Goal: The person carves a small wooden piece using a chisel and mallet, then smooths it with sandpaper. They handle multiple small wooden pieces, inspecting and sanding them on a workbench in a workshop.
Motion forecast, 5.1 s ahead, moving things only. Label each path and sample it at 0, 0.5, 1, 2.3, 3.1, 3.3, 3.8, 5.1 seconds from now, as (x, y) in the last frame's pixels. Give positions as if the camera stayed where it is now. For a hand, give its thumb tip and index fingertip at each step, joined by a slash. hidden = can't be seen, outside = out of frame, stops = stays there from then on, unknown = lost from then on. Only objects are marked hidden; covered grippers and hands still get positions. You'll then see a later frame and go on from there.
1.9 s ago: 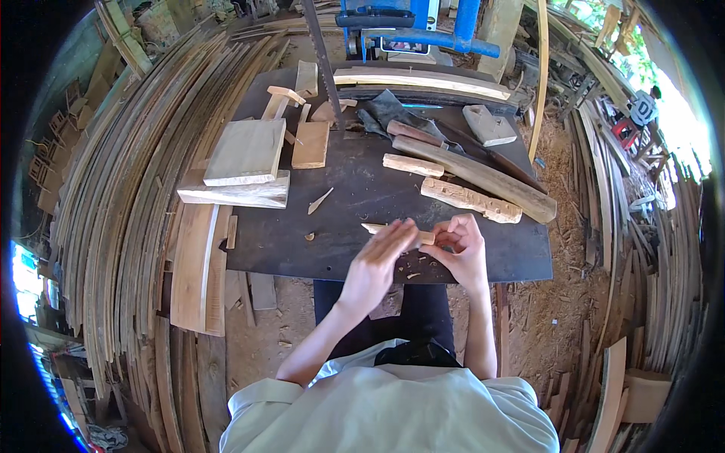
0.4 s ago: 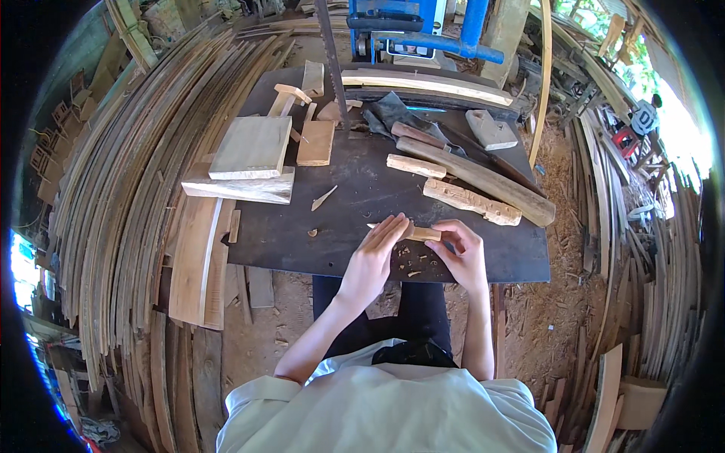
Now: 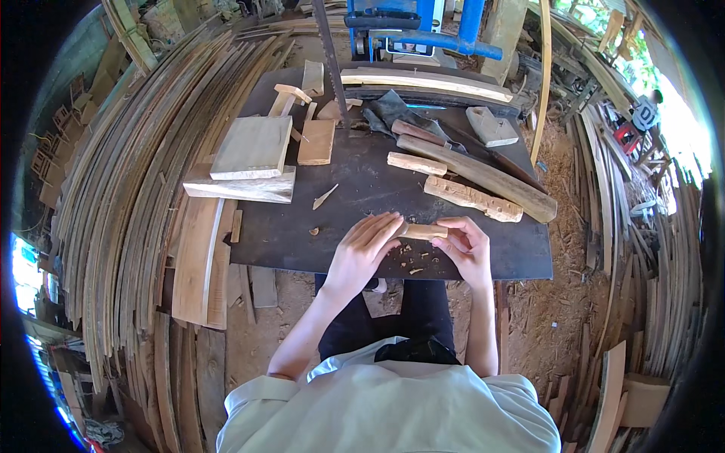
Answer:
tapered carved wooden piece: (417, 231) (341, 193) (318, 187) (160, 353) (262, 248) (290, 216) (306, 227) (258, 231)
folded sandpaper: (401, 229) hidden hidden (175, 363) (263, 274) (281, 247) (289, 248) (260, 260)
flat wooden board with a slanted end: (313, 78) (313, 78) (313, 78) (313, 78) (313, 78) (313, 78) (311, 74) (393, 248)
left hand: (390, 239)/(400, 217) (325, 214)/(320, 197) (310, 210)/(301, 194) (175, 355)/(170, 350) (270, 262)/(254, 251) (288, 237)/(274, 225) (296, 241)/(283, 227) (270, 246)/(253, 236)
right hand: (433, 241)/(438, 224) (479, 206)/(486, 182) (388, 163)/(374, 131) (251, 271)/(239, 255) (369, 148)/(358, 136) (312, 127)/(301, 115) (305, 82)/(318, 74) (416, 266)/(431, 235)

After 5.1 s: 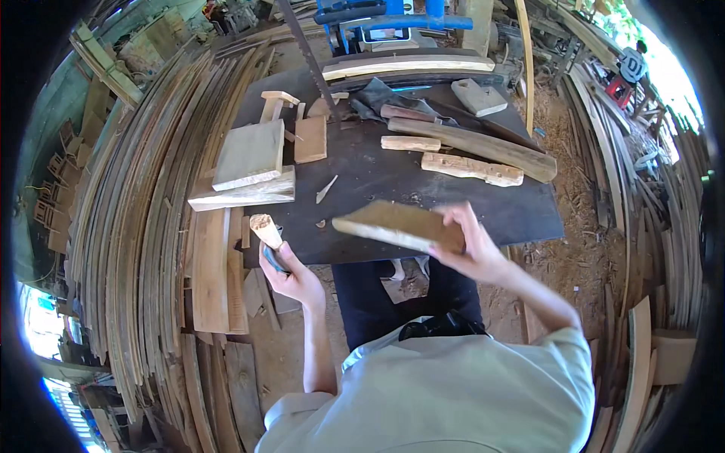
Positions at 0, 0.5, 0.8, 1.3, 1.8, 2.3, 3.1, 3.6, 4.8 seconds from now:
tapered carved wooden piece: (267, 231) (304, 228) (316, 226) (326, 225) (412, 214) (413, 217) (415, 217) (402, 221) (423, 218)
folded sandpaper: (273, 258) (305, 259) (315, 255) (320, 258) hidden hidden hidden (363, 212) (407, 211)
flat wooden board with a slanted end: (401, 226) (398, 260) (397, 242) (392, 224) (358, 228) stops
left hand: (281, 243)/(264, 237) (314, 242)/(297, 233) (322, 240)/(306, 229) (327, 241)/(314, 228) (386, 233)/(392, 207) (401, 232)/(405, 205) (405, 229)/(405, 203) (360, 224)/(361, 202) (417, 244)/(415, 206)
right hand: (427, 242)/(436, 209) (429, 284)/(439, 258) (434, 265)/(423, 233) (433, 239)/(416, 213) (436, 230)/(440, 189) (422, 231)/(421, 215) (428, 230)/(427, 220) stops

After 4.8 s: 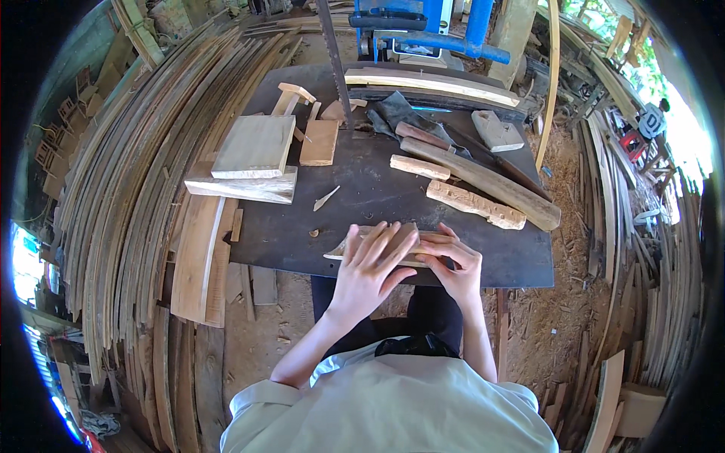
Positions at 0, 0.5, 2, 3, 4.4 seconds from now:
folded sandpaper: (402, 237) (397, 235) (383, 236) (392, 245) hidden
left hand: (406, 271)/(411, 234) (402, 258)/(403, 228) (395, 260)/(382, 239) (392, 257)/(400, 229) (384, 256)/(395, 228)

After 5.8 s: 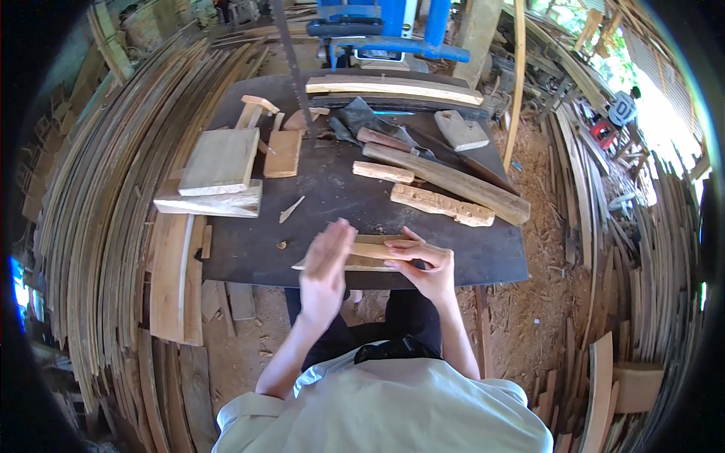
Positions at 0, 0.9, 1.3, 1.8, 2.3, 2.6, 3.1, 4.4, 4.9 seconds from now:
tapered carved wooden piece: (369, 250) (374, 255) (359, 252) (379, 251) (388, 249) (387, 253) (381, 248) (382, 249) (389, 248)
left hand: (341, 259)/(356, 233) (340, 264)/(356, 238) (329, 260)/(341, 234) (354, 277)/(367, 249) (363, 273)/(380, 246) (362, 265)/(375, 237) (355, 260)/(367, 228) (361, 260)/(375, 230) (358, 260)/(373, 232)
right hand: (390, 262)/(390, 252) (390, 262)/(390, 254) (388, 263)/(388, 256) (388, 262)/(389, 251) (390, 260)/(392, 245) (400, 258)/(402, 245) (390, 262)/(401, 240) stops

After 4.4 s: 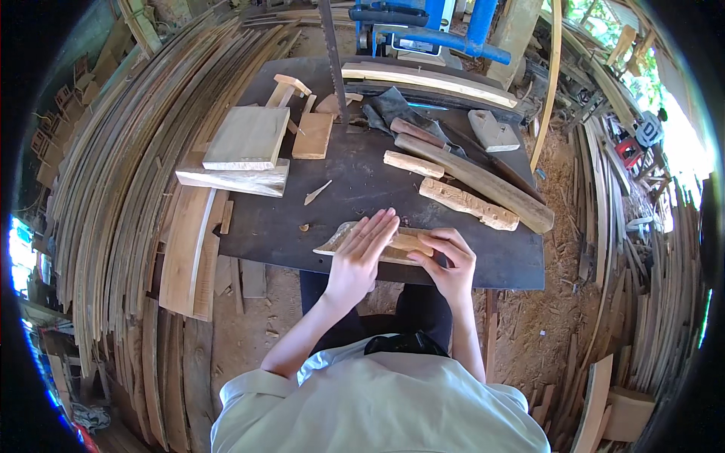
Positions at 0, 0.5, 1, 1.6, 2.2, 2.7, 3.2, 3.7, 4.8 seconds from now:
left hand: (383, 251)/(400, 222) (379, 250)/(398, 223) (379, 249)/(396, 224) (371, 246)/(386, 219) (367, 244)/(377, 216) (359, 247)/(369, 219) (364, 245)/(374, 216) (375, 248)/(388, 218) (371, 247)/(384, 217)

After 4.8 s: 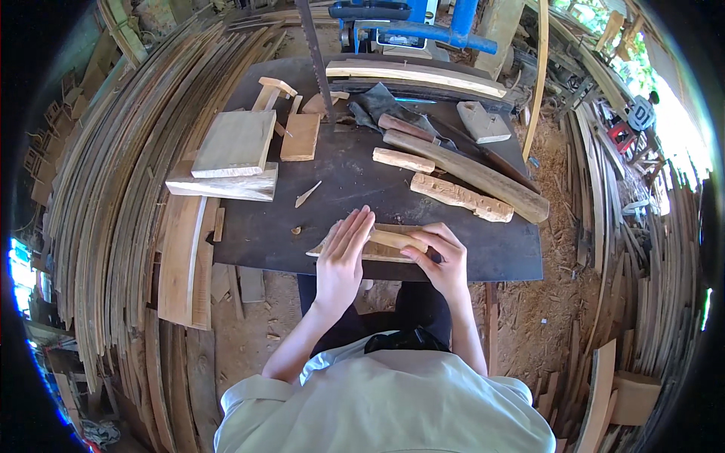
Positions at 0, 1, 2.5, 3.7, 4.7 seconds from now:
left hand: (364, 246)/(376, 216) (372, 247)/(387, 218) (379, 253)/(392, 224) (379, 254)/(393, 225) (370, 253)/(383, 226)
right hand: (402, 253)/(411, 235) (404, 254)/(413, 234) (405, 250)/(407, 235) (402, 251)/(423, 245) (405, 254)/(423, 260)

